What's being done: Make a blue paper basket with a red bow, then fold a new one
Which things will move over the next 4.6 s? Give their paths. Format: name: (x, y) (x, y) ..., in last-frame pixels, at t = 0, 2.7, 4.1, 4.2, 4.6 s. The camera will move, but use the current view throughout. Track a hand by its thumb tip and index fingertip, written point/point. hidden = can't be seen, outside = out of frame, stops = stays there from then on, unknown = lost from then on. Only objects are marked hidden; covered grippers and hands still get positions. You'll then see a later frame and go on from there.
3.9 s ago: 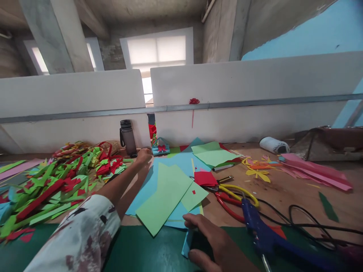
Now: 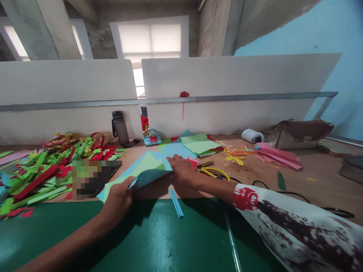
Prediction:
large blue paper sheet: (149, 172) (188, 138) (197, 153) (204, 151) (204, 151)
long light green paper sheet: (133, 172) (184, 142) (193, 151) (193, 150) (191, 149)
small light green paper sheet: (156, 162) hidden (200, 158) stops
stack of yellow, blue and green sheets: (156, 177) (189, 142) (204, 159) (208, 160) (208, 160)
left hand: (135, 185)/(139, 188) (175, 152)/(175, 148) (183, 162)/(183, 157) (185, 161)/(185, 157) (177, 157)/(178, 153)
right hand: (171, 175)/(168, 165) (197, 154)/(195, 150) unknown

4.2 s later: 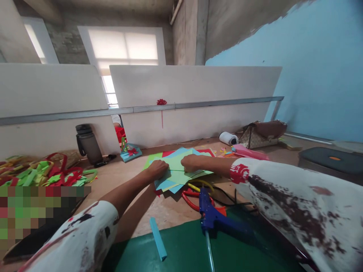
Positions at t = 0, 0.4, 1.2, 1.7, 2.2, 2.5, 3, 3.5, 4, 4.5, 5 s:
large blue paper sheet: (173, 173) (173, 173) (173, 173) (173, 173) (173, 173) (173, 173) (173, 173) (173, 173) (173, 173) (173, 173) (187, 173)
long light green paper sheet: (173, 163) (170, 163) (120, 202) (95, 213) (90, 217) (99, 209) stops
small light green paper sheet: (179, 175) (179, 175) (179, 175) (179, 175) (179, 175) (179, 175) (179, 175) (189, 170) (141, 186) (128, 193) (112, 192)
left hand: (167, 173)/(167, 168) (158, 171)/(159, 166) (109, 214)/(114, 215) (123, 222)/(120, 215) (97, 198)/(95, 194) (109, 209)/(111, 202) (172, 186)/(171, 179) (180, 184)/(179, 176) (119, 202)/(117, 202) (108, 192)/(106, 186) (160, 187)/(159, 180)
right hand: (183, 173)/(181, 168) (185, 164)/(183, 159) (191, 179)/(190, 179) (193, 251)/(190, 245) (192, 244)/(186, 235) (189, 238)/(183, 232) (186, 220)/(182, 216) (187, 227)/(187, 224) (186, 237)/(187, 228) (187, 238)/(187, 227) (190, 239)/(189, 230)

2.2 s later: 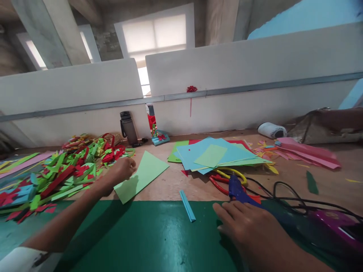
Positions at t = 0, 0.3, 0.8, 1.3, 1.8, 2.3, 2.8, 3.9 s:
large blue paper sheet: (213, 153) (213, 153) (213, 153) (213, 153) (213, 153) (213, 153) (223, 153) (246, 157)
small light green paper sheet: (211, 156) (211, 156) (211, 156) (222, 155) (173, 164) (161, 169) (149, 166) (149, 166)
left hand: (138, 169)/(136, 166) (146, 179)/(147, 175) (200, 170)/(199, 164) (208, 170)/(207, 163) (154, 175)/(152, 175) (145, 166)/(143, 162) (188, 170)/(187, 164) (178, 152)/(181, 155)
right hand: (220, 220)/(214, 211) (219, 213)/(212, 208) (215, 199)/(211, 195) (216, 206)/(215, 204) (214, 214)/(215, 207) (214, 215)/(215, 206) (218, 217)/(217, 209) (216, 209)/(215, 203)

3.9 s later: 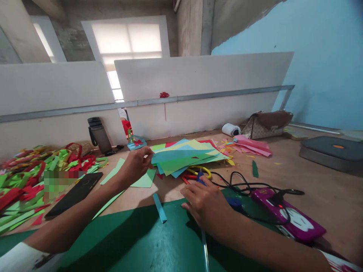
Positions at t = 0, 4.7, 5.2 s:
large blue paper sheet: (181, 155) hidden (164, 244)
blue hot glue gun: (221, 198) (216, 169) (215, 169)
right hand: (183, 204)/(182, 199) (221, 155)/(210, 158) (215, 165)/(217, 167)

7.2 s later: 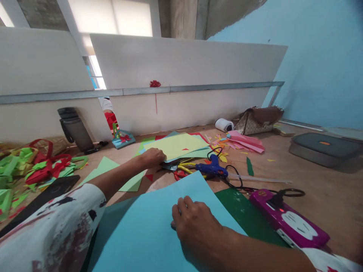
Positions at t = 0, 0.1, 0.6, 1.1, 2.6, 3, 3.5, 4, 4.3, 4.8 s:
large blue paper sheet: (162, 227) (162, 227) (162, 227) (169, 253) outside (147, 267) (150, 267) (153, 261) (152, 265) outside
left hand: (164, 164)/(165, 159) (164, 161)/(165, 156) (150, 168)/(156, 163) outside outside outside/(126, 239) (139, 250)/(144, 207) (139, 243)/(146, 208) (144, 238)/(147, 209) (158, 266)/(156, 244)
right hand: (182, 228)/(180, 221) (181, 228)/(180, 221) (175, 240)/(179, 232) outside outside (188, 268)/(187, 254) (183, 250)/(175, 202) (206, 241)/(200, 231) (201, 241)/(192, 225) (178, 239)/(188, 241)

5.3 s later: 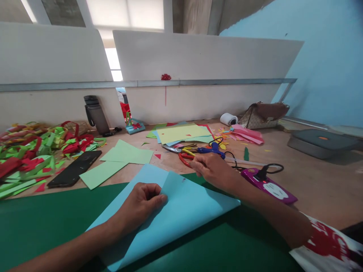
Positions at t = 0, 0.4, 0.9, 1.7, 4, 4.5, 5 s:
large blue paper sheet: (167, 214) (169, 214) (168, 214) (168, 213) (178, 198) (170, 194) (171, 200)
left hand: (170, 196)/(159, 205) (171, 197)/(162, 206) (170, 197)/(162, 206) (170, 198)/(161, 207) (161, 191)/(156, 181) (163, 185)/(158, 169) (168, 193)/(166, 177)
right hand: (190, 166)/(196, 177) (188, 185)/(192, 190) (194, 181)/(188, 187) (210, 151)/(205, 152) (208, 214)/(200, 215) (214, 207)/(195, 208) (200, 229)/(189, 205)

